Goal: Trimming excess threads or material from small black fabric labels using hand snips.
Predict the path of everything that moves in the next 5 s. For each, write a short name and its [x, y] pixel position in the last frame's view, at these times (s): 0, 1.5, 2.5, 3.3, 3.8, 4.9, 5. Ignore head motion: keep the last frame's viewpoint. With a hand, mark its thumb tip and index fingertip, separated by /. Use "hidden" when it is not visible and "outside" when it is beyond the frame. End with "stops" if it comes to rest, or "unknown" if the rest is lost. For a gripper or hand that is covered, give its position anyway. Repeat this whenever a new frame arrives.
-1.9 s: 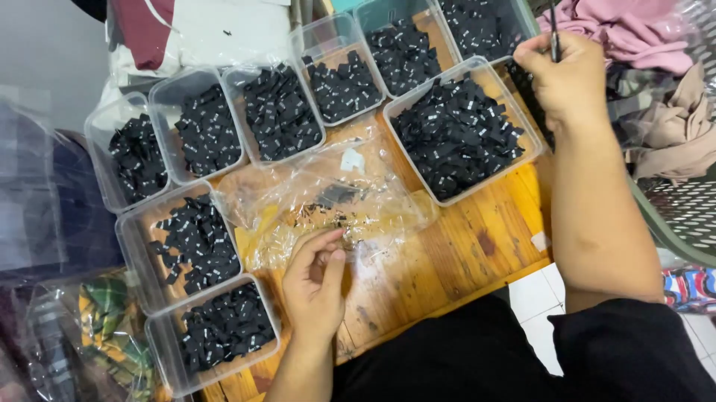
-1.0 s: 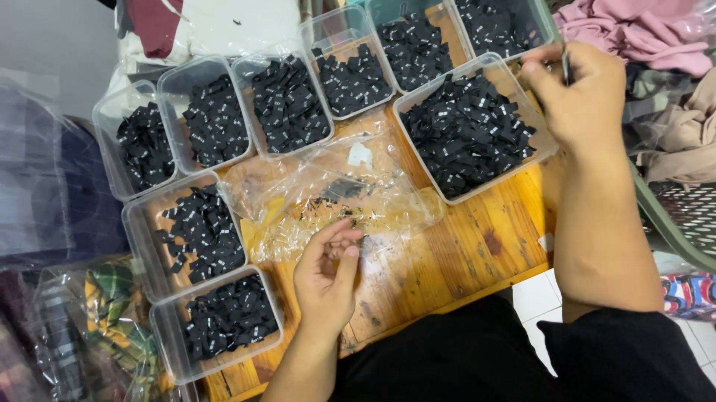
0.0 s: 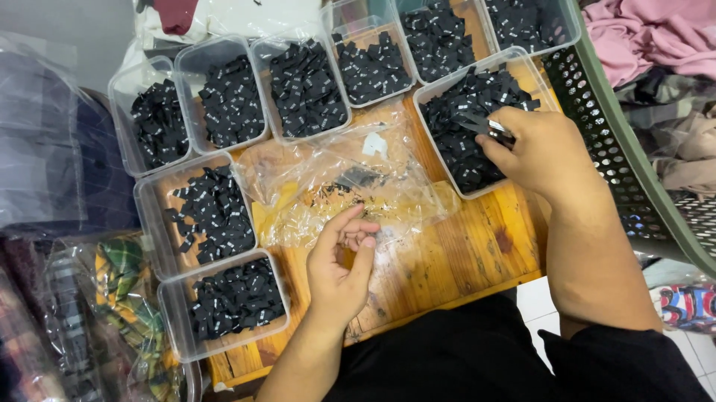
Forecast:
black thread snips: [488, 128] [365, 214] [361, 221] stops
left hand: [371, 239]/[363, 207] [338, 220]/[332, 212] [344, 223]/[330, 213] [348, 227]/[331, 214] stops
right hand: [485, 138]/[499, 140] [378, 226]/[371, 246] [373, 225]/[366, 233] [374, 225]/[373, 240] stops

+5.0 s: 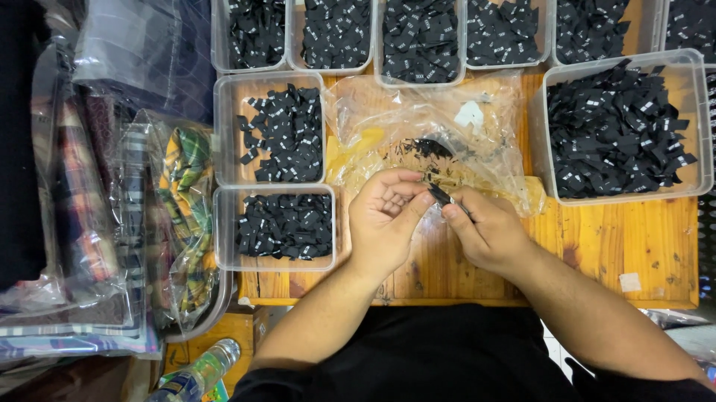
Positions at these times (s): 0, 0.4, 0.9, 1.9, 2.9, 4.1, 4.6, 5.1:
black thread snips: [441, 197] [440, 195] [440, 191] [456, 185] [460, 187] [457, 186] [444, 193] [442, 193]
left hand: [432, 196]/[418, 173] [431, 196]/[419, 173] [428, 192]/[415, 169] [417, 197]/[419, 170] [424, 192]/[425, 177] [425, 190]/[418, 178] [430, 191]/[432, 181] [430, 192]/[432, 181]
right hand: [450, 204]/[447, 214] [451, 203]/[446, 213] [450, 199]/[446, 212] [468, 193]/[450, 208] [471, 195]/[453, 207] [471, 193]/[449, 206] [452, 200]/[443, 206] [450, 200]/[443, 209]

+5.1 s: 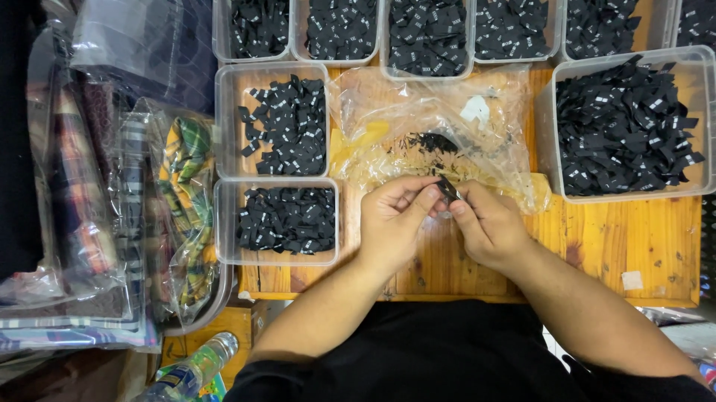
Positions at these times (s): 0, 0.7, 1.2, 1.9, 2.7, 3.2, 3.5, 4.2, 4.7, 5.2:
black thread snips: [447, 189] [448, 190] [447, 189] [446, 188] [448, 186] [452, 188] [443, 187] [443, 189] [444, 189] [489, 205]
right hand: [456, 196]/[447, 205] [457, 195]/[447, 206] [456, 194]/[447, 208] [455, 193]/[449, 208] [459, 195]/[448, 210] [464, 191]/[447, 218] [455, 195]/[442, 218] [455, 196]/[445, 218] [456, 194]/[447, 219] [468, 203]/[466, 186]

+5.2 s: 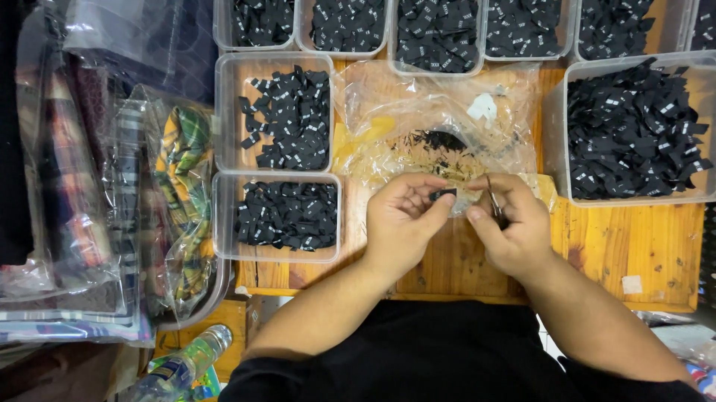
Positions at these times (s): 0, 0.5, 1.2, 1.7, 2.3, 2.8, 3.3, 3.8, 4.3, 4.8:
black thread snips: [496, 205] [496, 191] [491, 199] [497, 197] [503, 193] [508, 193] [511, 192] [511, 204] [500, 24] [510, 38]
small black fabric label: [443, 194] [455, 206] [452, 192] [458, 200] [460, 200] [464, 195] [465, 195] [465, 200] hidden hidden
left hand: [453, 195]/[446, 180] [467, 213]/[458, 182] [447, 197]/[441, 171] [454, 206]/[449, 178] [441, 184]/[441, 174] [452, 200]/[445, 179] [443, 188]/[440, 171] [434, 187]/[445, 193] [436, 203]/[447, 201] [436, 204]/[441, 200]
right hand: [474, 203]/[473, 185] [472, 198]/[464, 198] [464, 198]/[462, 192] [469, 198]/[468, 195] [475, 195]/[473, 192] [478, 192]/[478, 190] [482, 191]/[483, 190] [481, 198]/[483, 196] [498, 38]/[511, 54] [517, 59]/[526, 46]

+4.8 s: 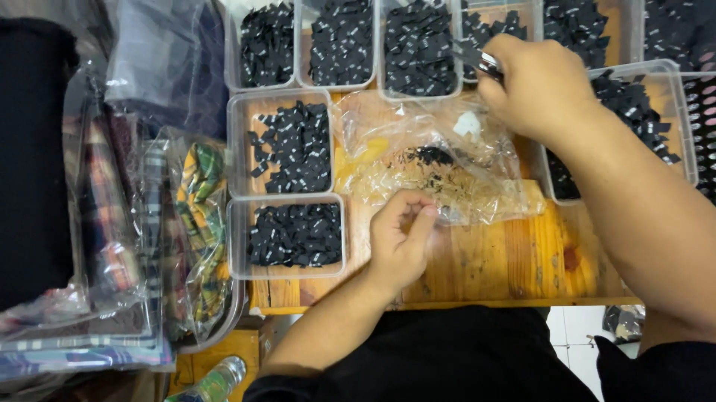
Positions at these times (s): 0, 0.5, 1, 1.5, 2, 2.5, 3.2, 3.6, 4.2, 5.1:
black thread snips: [481, 61] [583, 138] [582, 144] [608, 139] [617, 140] [523, 186] [481, 197] [481, 198] [479, 199] [438, 202]
small black fabric label: hidden hidden hidden hidden hidden [484, 187] [442, 200] [445, 201] [451, 203] [424, 195]
left hand: [430, 208]/[434, 204] [433, 206]/[441, 207] [433, 209]/[441, 211] [430, 210]/[437, 211] [437, 211]/[443, 210] [453, 214]/[453, 194] [436, 205]/[431, 198] [438, 206]/[434, 196] [446, 206]/[443, 186] [420, 198]/[424, 195]
right hand: [490, 78]/[496, 67] [585, 151]/[589, 149] [595, 159]/[603, 162] [596, 148]/[611, 160] [600, 146]/[604, 161] [500, 193]/[500, 191] [464, 201]/[455, 198] [460, 208]/[457, 202] [459, 206]/[459, 205] [447, 211]/[441, 216]

